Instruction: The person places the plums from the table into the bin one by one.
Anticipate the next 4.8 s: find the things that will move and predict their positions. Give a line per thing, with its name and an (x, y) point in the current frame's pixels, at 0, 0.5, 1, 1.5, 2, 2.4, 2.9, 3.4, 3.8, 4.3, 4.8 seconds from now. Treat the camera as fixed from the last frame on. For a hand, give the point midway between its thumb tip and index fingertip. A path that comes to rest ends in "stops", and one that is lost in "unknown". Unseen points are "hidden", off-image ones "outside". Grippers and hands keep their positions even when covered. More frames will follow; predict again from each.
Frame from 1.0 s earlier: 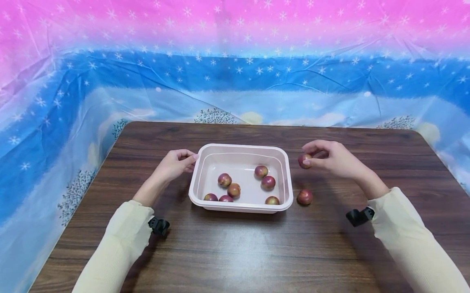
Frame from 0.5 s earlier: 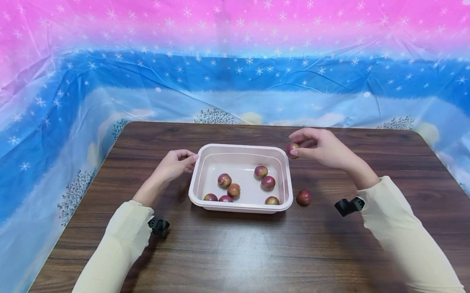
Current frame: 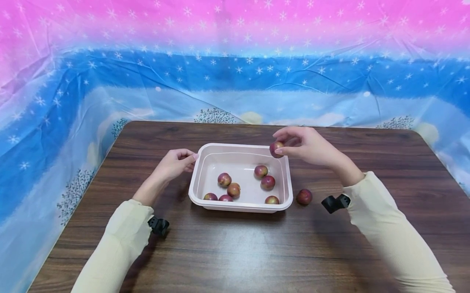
red-yellow plum: (277, 149) (268, 158) (249, 168) stops
right hand: (269, 145) (260, 153) (260, 154) (268, 154) (280, 156) (289, 163) (293, 177) (294, 186) stops

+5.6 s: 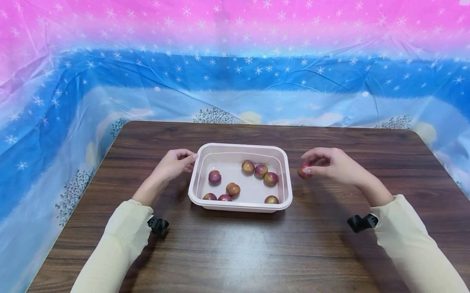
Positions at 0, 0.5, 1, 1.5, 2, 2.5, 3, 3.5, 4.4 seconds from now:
dark red plum: (305, 171) (300, 163) (293, 160) (276, 159) (263, 165) (260, 167) (258, 193) stops
right hand: (295, 165) (292, 156) (284, 153) (268, 153) (256, 160) (252, 162) (256, 160) (266, 158) unknown

